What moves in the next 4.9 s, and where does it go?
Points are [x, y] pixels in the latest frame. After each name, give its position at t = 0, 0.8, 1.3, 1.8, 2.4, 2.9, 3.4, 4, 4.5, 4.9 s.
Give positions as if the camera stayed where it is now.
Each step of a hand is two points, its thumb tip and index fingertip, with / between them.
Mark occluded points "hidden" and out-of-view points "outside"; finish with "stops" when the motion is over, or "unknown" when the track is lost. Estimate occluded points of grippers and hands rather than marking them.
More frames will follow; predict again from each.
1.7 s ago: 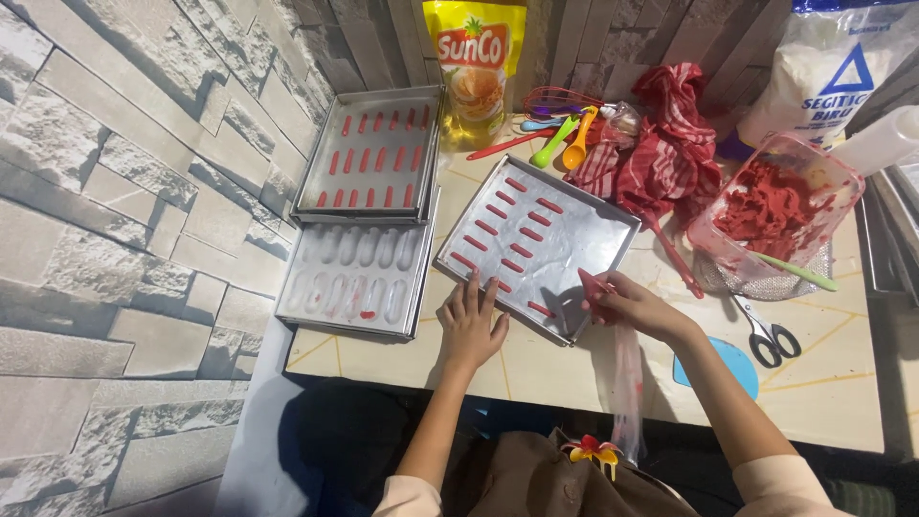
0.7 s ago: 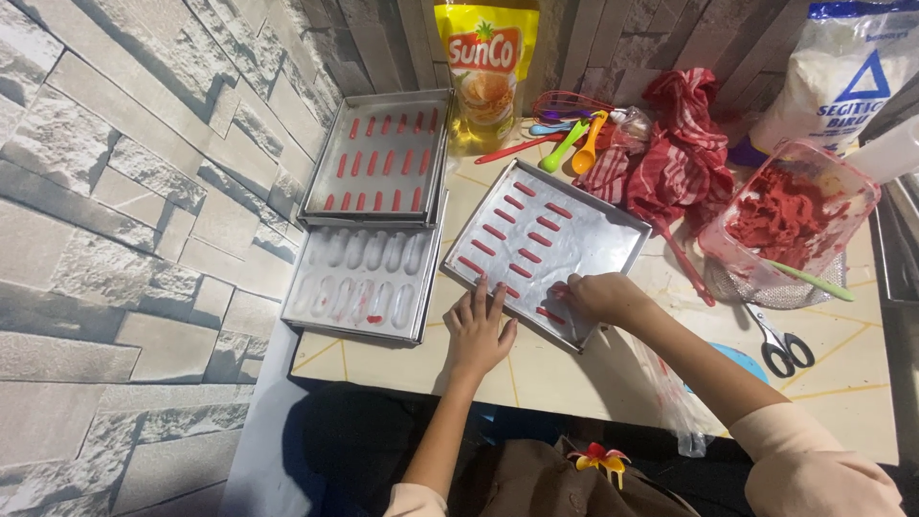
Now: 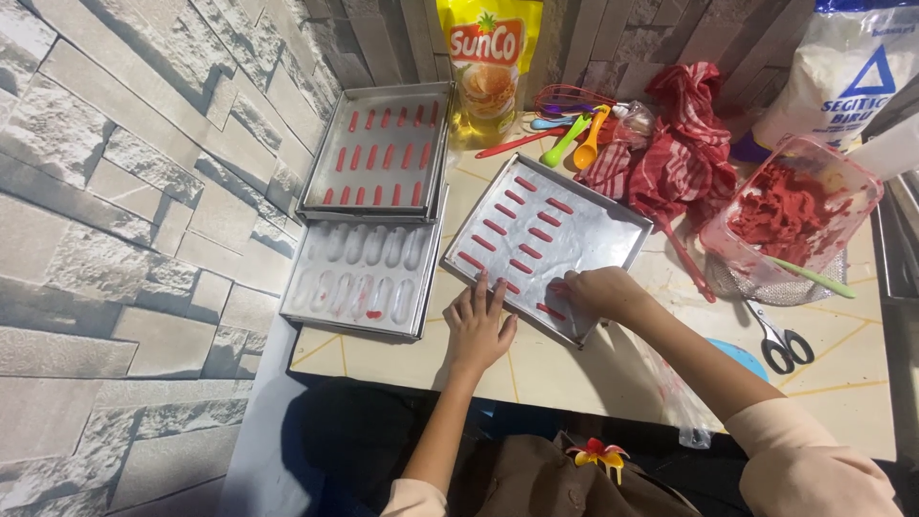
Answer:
clear piping bag with red batter: [655, 365] [665, 366] [666, 365] [674, 367] [613, 386] [621, 388] [619, 386] [672, 342] [706, 308] [707, 302]
right hand: [571, 291]/[581, 290] [569, 298]/[582, 296] [585, 311]/[578, 296] [625, 281]/[609, 282] [615, 304]/[587, 310] [603, 306]/[589, 320] [604, 303]/[596, 321] [600, 280]/[605, 272] [588, 276]/[592, 272] [586, 275]/[590, 272]

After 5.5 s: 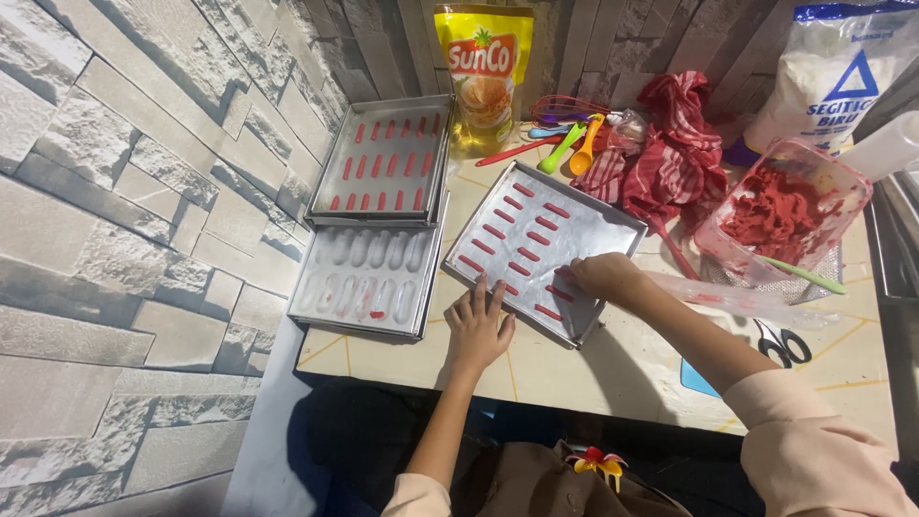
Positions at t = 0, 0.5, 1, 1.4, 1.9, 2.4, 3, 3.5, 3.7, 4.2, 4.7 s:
clear piping bag with red batter: [707, 293] [711, 287] [718, 283] [722, 285] [734, 294] [722, 298] [719, 299] [722, 300] [720, 301] [704, 305] [703, 299]
right hand: [571, 279]/[587, 275] [575, 280]/[590, 278] [583, 283]/[589, 281] [584, 287]/[588, 282] [606, 267]/[605, 263] [602, 260]/[616, 261] [601, 261]/[607, 262] [609, 256]/[616, 252] [601, 257]/[612, 255] [585, 260]/[594, 260] [577, 259]/[588, 260]

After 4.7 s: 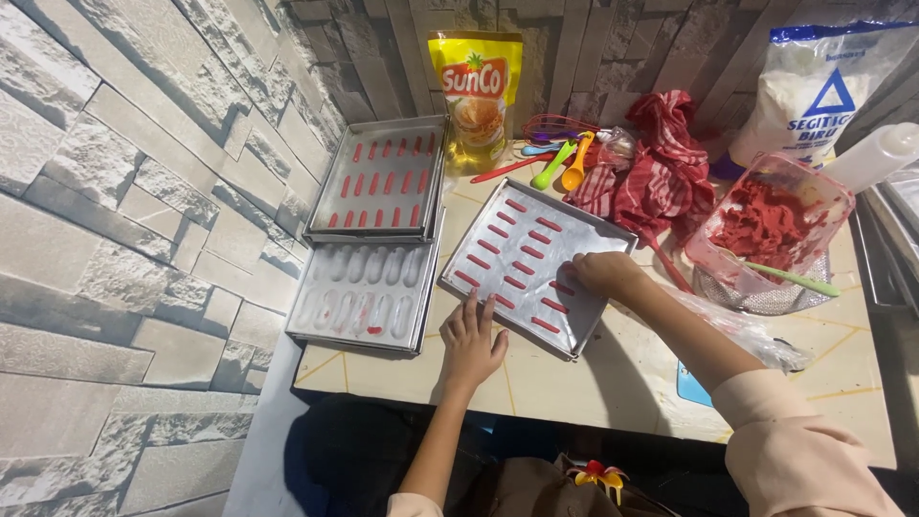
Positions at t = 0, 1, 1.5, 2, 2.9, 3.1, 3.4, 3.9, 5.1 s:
clear piping bag with red batter: [699, 310] [700, 295] [706, 292] [713, 291] [652, 361] [637, 366] [633, 372] [625, 375] [630, 361]
right hand: [574, 272]/[585, 272] [573, 274]/[584, 274] [580, 277]/[586, 277] [592, 283]/[595, 283] [648, 273]/[631, 280] [641, 275]/[623, 286] [625, 281]/[618, 288] [631, 280]/[625, 280] [642, 285]/[634, 279]

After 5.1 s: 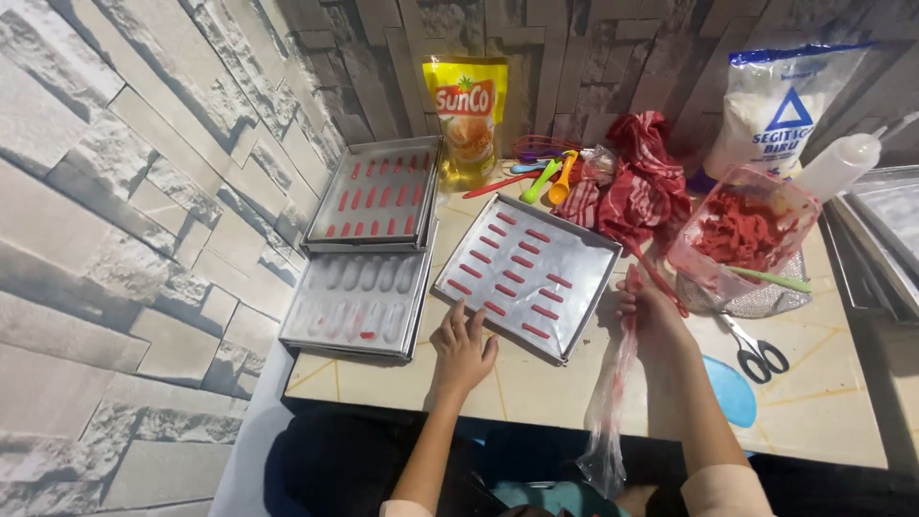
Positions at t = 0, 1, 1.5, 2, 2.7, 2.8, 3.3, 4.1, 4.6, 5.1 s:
clear piping bag with red batter: [619, 368] [686, 307] [688, 295] [685, 292] [689, 288] [691, 288] [692, 289] [698, 288] [716, 286] [688, 298]
right hand: [627, 292]/[620, 287] [579, 271]/[594, 273] [571, 273]/[584, 271] [567, 270]/[580, 269] [566, 272]/[581, 270] [566, 270]/[581, 270] [574, 277]/[585, 276] [583, 283]/[591, 283] [601, 260]/[614, 268] [593, 249]/[603, 256]

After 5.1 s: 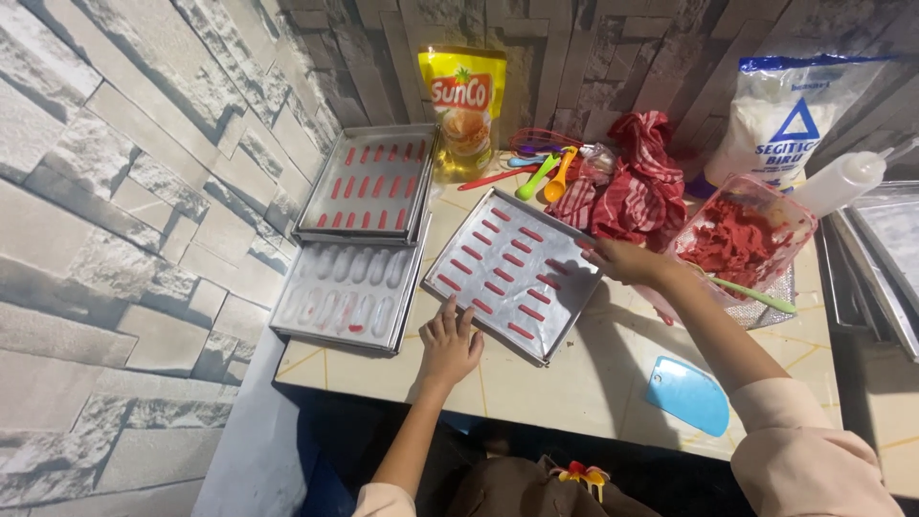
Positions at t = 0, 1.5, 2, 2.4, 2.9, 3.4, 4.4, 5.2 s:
clear piping bag with red batter: [672, 306] [686, 290] [684, 286] [687, 288] [690, 290] [700, 290] [690, 370] [659, 366]
flat metal baking tray with red batter strips: [515, 274] [515, 274] [515, 274] [515, 274] [515, 274] [515, 274] [517, 279] [509, 310]
left hand: [479, 334]/[471, 309] [478, 335]/[470, 308] [479, 335]/[472, 309] [478, 335]/[471, 309] [477, 335]/[471, 309] [478, 335]/[471, 309] [500, 347]/[496, 334] [448, 342]/[421, 327]
right hand: [582, 250]/[593, 257] [583, 255]/[579, 250] [581, 253]/[573, 250] [566, 257]/[576, 257] [573, 263]/[580, 265] [583, 269]/[585, 271] [613, 322]/[618, 285] [585, 317]/[580, 307]

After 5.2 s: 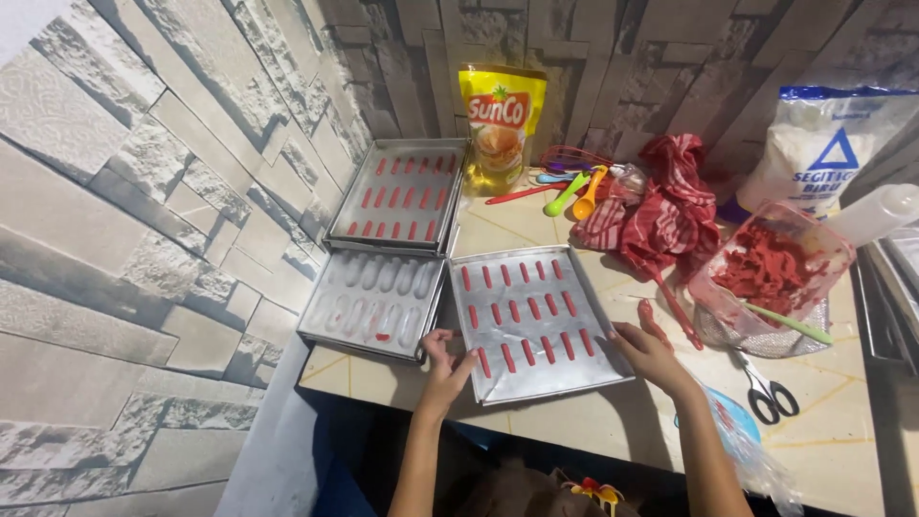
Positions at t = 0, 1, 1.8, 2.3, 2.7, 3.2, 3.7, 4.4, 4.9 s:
flat metal baking tray with red batter strips: [536, 323] [528, 286] [450, 264] [393, 198] [394, 181] stops
left hand: [473, 352]/[446, 336] [483, 386]/[472, 409] [419, 342]/[421, 321] [379, 254]/[380, 255] [375, 226]/[371, 233] [365, 236]/[373, 247] [352, 363]/[357, 355] [356, 320]/[358, 349] [364, 317]/[377, 316]
right hand: [613, 333]/[608, 323] [596, 349]/[587, 316] [601, 353]/[587, 345] [614, 344]/[595, 342] [617, 345]/[597, 341] [615, 344]/[595, 341] [610, 343]/[593, 339] [586, 331]/[569, 326] [453, 225]/[457, 225]

